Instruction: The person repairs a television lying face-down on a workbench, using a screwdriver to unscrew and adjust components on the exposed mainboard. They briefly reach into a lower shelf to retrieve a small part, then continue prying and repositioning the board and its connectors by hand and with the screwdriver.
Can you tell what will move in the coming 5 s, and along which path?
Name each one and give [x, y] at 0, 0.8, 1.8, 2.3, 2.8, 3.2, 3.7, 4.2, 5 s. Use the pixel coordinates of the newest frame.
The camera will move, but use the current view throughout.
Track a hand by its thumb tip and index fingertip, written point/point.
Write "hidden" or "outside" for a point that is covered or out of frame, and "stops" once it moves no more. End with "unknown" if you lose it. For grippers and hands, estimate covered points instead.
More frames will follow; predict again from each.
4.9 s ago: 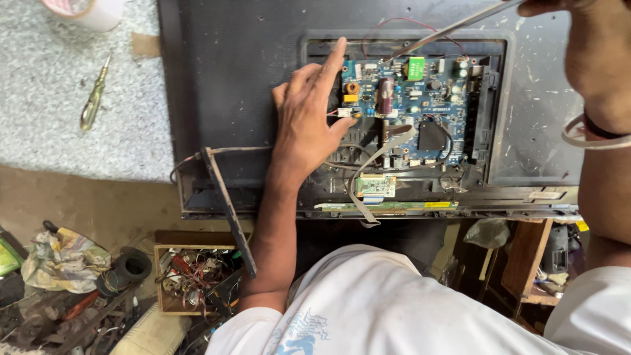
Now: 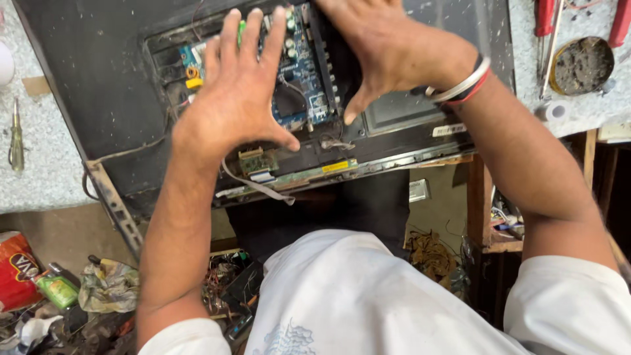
left hand: [293, 144]/[272, 5] [285, 142]/[302, 26] [285, 137]/[301, 29] [286, 139]/[299, 32] [293, 132]/[270, 9] [300, 130]/[276, 17] [302, 132]/[281, 23] [302, 127]/[287, 22] [305, 125]/[289, 23]
right hand: [352, 118]/outside [344, 122]/outside [392, 91]/[393, 70] unknown

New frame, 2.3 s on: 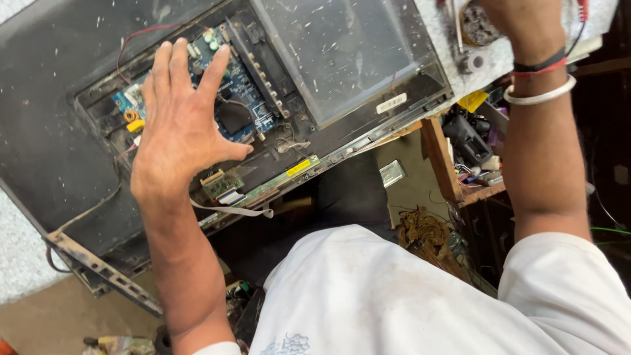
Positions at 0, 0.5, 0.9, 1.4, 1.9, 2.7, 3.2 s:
blue TV mainboard: [217, 94] [207, 95] [212, 91] [205, 99] [210, 95] [213, 93] [211, 98]
left hand: [244, 151]/[225, 47] [249, 143]/[190, 32] [256, 140]/[200, 39] [259, 140]/[206, 43] [258, 136]/[212, 42] stops

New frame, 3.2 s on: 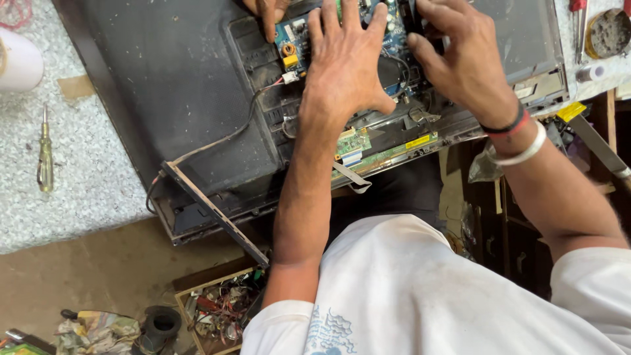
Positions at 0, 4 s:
long screwdriver with blue handle: [585, 28] [608, 25]
blue TV mainboard: [370, 54] [384, 47]
left hand: [382, 102]/[377, 0] [583, 3]/outside
right hand: [412, 44]/[421, 8] outside

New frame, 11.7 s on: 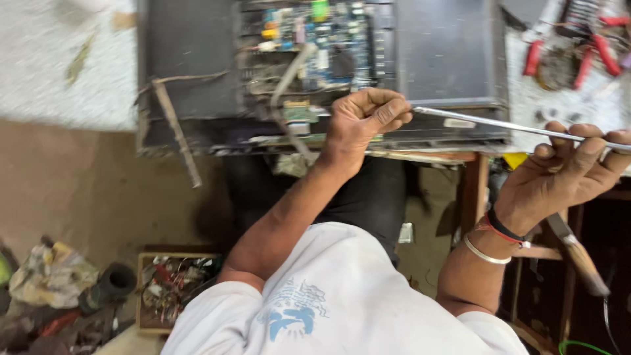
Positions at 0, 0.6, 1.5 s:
long screwdriver with blue handle: [552, 134] [438, 79] [408, 54]
small screw: [410, 107] [306, 90] [274, 69]
left hand: [396, 105]/[402, 99] [292, 90]/[294, 82] [262, 76]/[263, 65]
right hand: [595, 146]/[602, 139] [462, 79]/[470, 77] [419, 45]/[426, 53]

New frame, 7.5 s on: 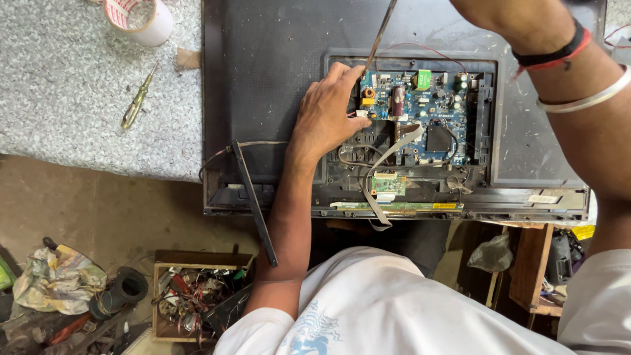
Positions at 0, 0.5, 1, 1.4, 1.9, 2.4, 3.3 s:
long screwdriver with blue handle: hidden hidden hidden [372, 16] outside outside outside
left hand: [369, 126]/[361, 68] [369, 128]/[359, 67] [367, 128]/[358, 67] [366, 126]/[360, 67] [371, 106]/[360, 54] [372, 57]/[372, 49] [376, 55]/[375, 43]

